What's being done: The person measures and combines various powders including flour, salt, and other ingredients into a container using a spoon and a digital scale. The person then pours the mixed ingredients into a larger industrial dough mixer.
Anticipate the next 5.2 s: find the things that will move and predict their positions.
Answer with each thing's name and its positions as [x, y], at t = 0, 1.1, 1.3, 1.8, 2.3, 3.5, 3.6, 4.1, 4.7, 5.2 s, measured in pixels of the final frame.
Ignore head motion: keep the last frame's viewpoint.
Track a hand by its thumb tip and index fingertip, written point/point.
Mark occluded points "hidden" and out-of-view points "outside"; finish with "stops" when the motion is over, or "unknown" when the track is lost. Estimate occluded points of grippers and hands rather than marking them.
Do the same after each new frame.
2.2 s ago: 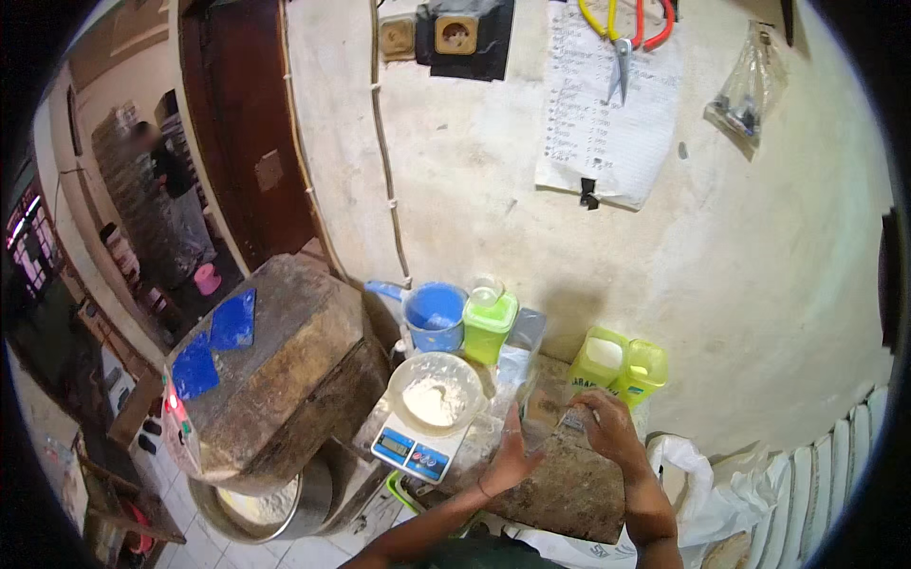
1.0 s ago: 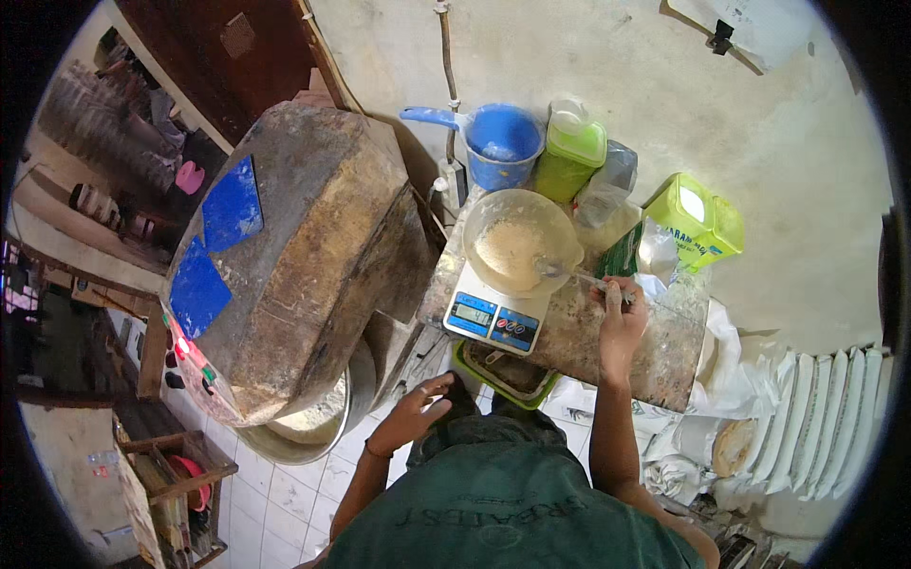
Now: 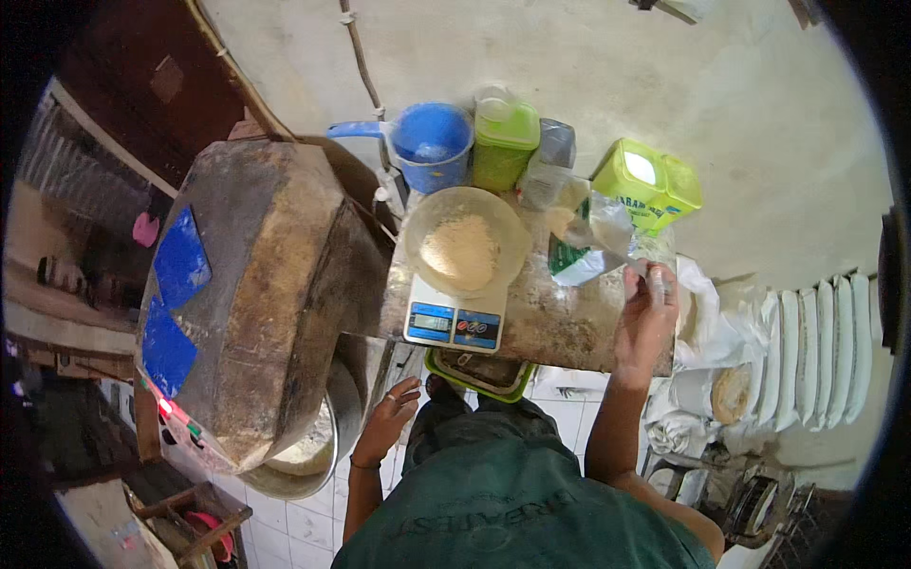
metal spoon: [605, 250] [509, 274] [499, 274] [505, 264] [520, 257] [640, 208] [654, 212] [524, 253] [507, 256] [576, 251]
left hand: [415, 405]/[417, 384] [424, 398]/[422, 379] [412, 409]/[411, 398] [399, 459]/[402, 457] [395, 448]/[399, 446] [402, 442]/[404, 440] [405, 443]/[407, 440] [388, 445]/[389, 443] [388, 446]/[391, 445] [395, 441]/[397, 439]
right hand: [656, 273]/[654, 266] [574, 265]/[568, 263] [558, 261]/[550, 261] [555, 253]/[547, 254] [584, 253]/[574, 252] [670, 192]/[661, 193] [693, 204]/[679, 205] [563, 246]/[550, 243] [548, 256]/[537, 257] [639, 264]/[623, 259]

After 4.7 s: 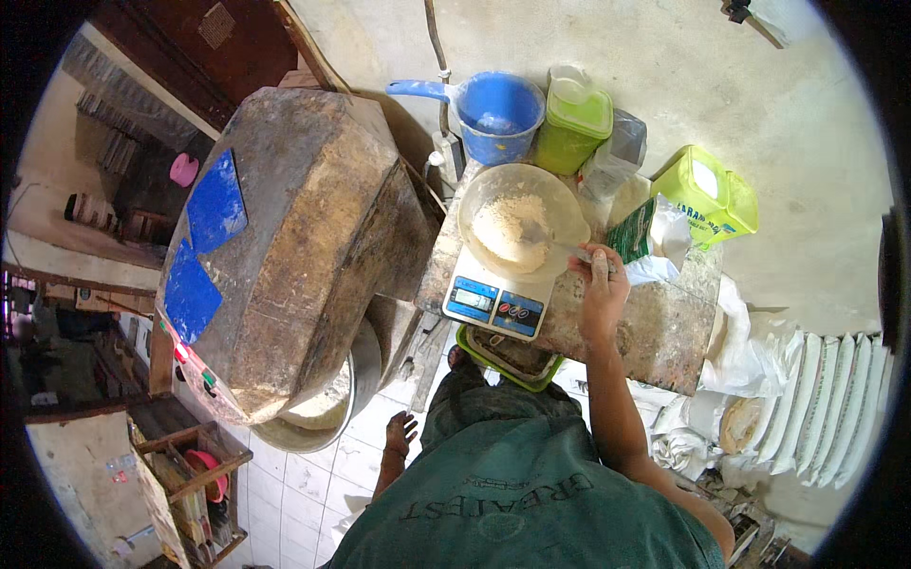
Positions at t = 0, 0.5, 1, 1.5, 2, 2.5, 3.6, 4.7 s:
metal spoon: [559, 243] [633, 252] [699, 266] [699, 239] [596, 255] [584, 246] [699, 264] [698, 219]
right hand: [602, 251]/[589, 249] [692, 278]/[678, 270] [737, 298]/[729, 287] [730, 234]/[718, 233] [645, 271]/[635, 273] [623, 253]/[608, 250] [746, 300]/[732, 285] [731, 212]/[725, 217]

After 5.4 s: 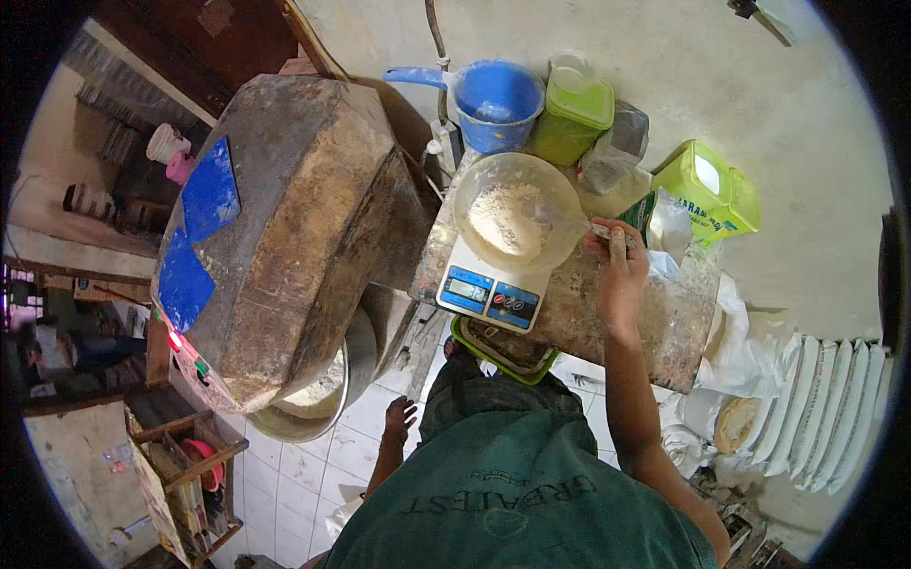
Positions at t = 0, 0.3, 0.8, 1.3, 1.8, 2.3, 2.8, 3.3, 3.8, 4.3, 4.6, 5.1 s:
metal spoon: [569, 220] [557, 212] [544, 226] [699, 258] [658, 248] [575, 209] [556, 213] [546, 236] [620, 237] [685, 250] [680, 222] [684, 232]
left hand: [402, 399]/[405, 397] [404, 401]/[407, 399] [403, 403]/[407, 400] [407, 395]/[409, 392] [407, 395]/[409, 393] [406, 402]/[409, 400] [404, 404]/[407, 401] [405, 403]/[408, 401] [407, 397]/[410, 395] [407, 392]/[410, 389] [413, 397]/[415, 395] [489, 384]/[495, 381]
right hand: [619, 228]/[606, 222] [602, 216]/[590, 211] [596, 221]/[583, 219] [728, 288]/[725, 276] [709, 285]/[698, 270] [614, 211]/[603, 209] [605, 213]/[592, 211] [594, 228]/[583, 228] [680, 254]/[669, 247] [726, 242]/[718, 243] [706, 198]/[704, 203] [706, 246]/[707, 235]

